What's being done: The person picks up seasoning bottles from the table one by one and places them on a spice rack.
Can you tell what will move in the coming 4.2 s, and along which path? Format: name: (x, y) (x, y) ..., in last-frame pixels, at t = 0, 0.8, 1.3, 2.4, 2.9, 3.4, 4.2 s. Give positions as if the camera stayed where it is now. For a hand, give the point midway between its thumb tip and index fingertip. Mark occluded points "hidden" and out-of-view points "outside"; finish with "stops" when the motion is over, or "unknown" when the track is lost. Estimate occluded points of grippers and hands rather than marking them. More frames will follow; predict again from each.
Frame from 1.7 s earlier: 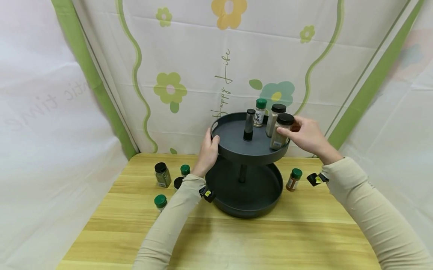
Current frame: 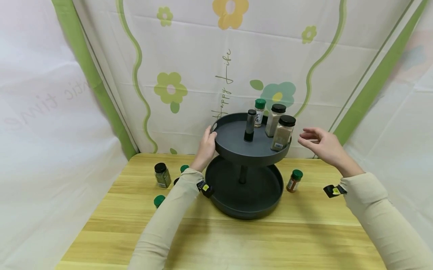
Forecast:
right hand: (303, 134) (304, 167) (301, 175) (297, 179) stops

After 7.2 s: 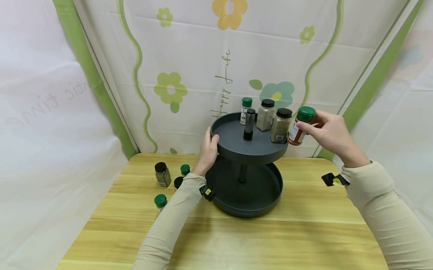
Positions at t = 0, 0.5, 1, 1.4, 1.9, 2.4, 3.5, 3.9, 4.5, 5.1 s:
green-capped bottle of red spice: (302, 126) (289, 125) (279, 131) (274, 136) (275, 139) stops
right hand: (300, 123) (288, 124) (280, 131) (275, 137) (275, 141) (277, 140) (305, 144) (305, 155) (295, 167) (288, 175)

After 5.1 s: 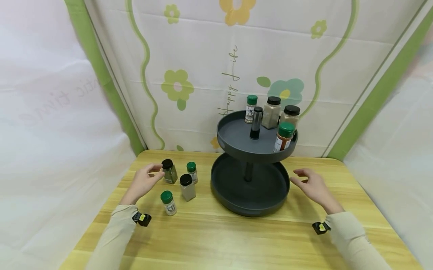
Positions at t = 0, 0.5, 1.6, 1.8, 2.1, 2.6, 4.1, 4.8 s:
black-capped jar of green herbs: (170, 172) (170, 172) (170, 169) (170, 169) (169, 168) (167, 170) (154, 159) (185, 159)
left hand: (162, 170) (159, 167) (169, 167) (170, 169) (170, 168) (166, 167) (156, 157) (184, 154)

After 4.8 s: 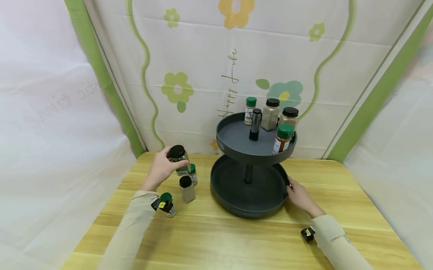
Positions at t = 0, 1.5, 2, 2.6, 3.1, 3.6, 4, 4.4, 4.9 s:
black-capped jar of green herbs: (180, 160) (229, 180) (243, 186) (253, 192) (260, 194) (266, 194) (268, 195) (271, 194) (272, 196)
left hand: (183, 156) (234, 173) (249, 183) (258, 188) (265, 189) (270, 189) (273, 190) (277, 193) (278, 195)

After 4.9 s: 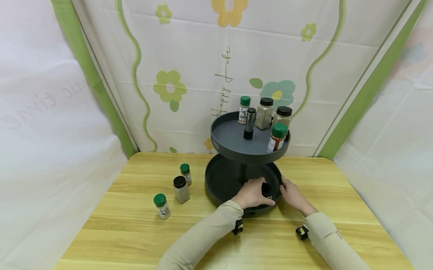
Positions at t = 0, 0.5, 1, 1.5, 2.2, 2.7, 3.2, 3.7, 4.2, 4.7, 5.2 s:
green-capped bottle of white seasoning: (162, 206) (162, 206) (162, 206) (162, 206) (162, 206) (162, 206) (162, 206) (162, 205) (165, 203) (169, 203) (176, 200)
left hand: (273, 194) (267, 193) (238, 182) (210, 181) (183, 184) (168, 192) (164, 199) (164, 205) (166, 204) (169, 203) (178, 200)

